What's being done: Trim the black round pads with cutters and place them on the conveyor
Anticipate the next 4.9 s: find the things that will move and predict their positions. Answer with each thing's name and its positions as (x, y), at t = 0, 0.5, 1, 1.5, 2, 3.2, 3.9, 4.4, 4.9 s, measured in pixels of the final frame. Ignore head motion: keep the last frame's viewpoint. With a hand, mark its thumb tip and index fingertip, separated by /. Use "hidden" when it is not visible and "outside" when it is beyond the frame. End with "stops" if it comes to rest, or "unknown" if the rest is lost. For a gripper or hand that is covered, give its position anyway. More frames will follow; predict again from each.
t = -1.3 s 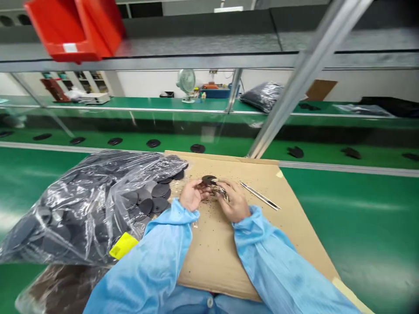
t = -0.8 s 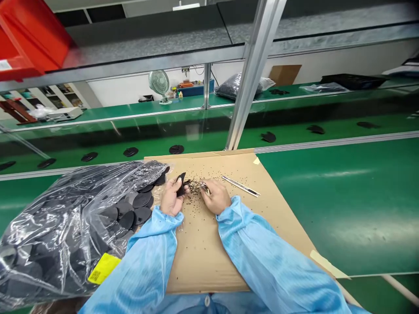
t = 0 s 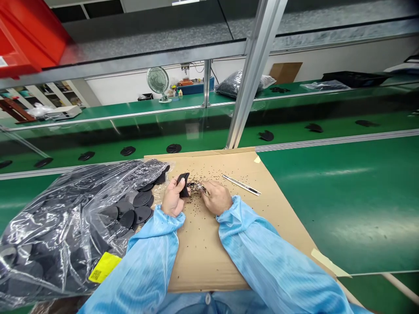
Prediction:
small metal cutters: (201, 188) (202, 189) (207, 185) (200, 193) (196, 197) (208, 186) (140, 204) (140, 194) (165, 189)
black round pad: hidden hidden hidden hidden hidden hidden (131, 204) (132, 204) (196, 187)
right hand: (202, 190)/(198, 186) (201, 190)/(199, 192) (203, 187)/(200, 186) (198, 195)/(193, 192) (196, 199)/(192, 195) (198, 190)/(195, 189) (143, 207)/(143, 205) (144, 200)/(141, 200) unknown

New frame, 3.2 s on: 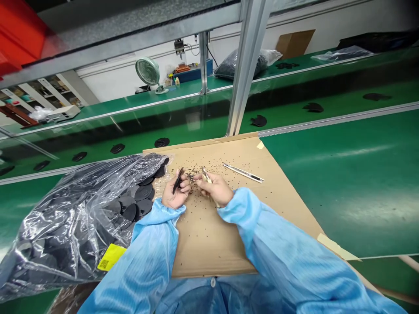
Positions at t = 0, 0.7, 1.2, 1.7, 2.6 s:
stack of dark round pads: (177, 181) hidden hidden (182, 172) (187, 180)
small metal cutters: (206, 176) (139, 199) (139, 189) (162, 183) (208, 170)
black round pad: hidden (130, 199) (131, 199) (193, 178) (190, 177)
right hand: (196, 181)/(193, 180) (141, 201)/(142, 199) (143, 195)/(141, 195) unknown

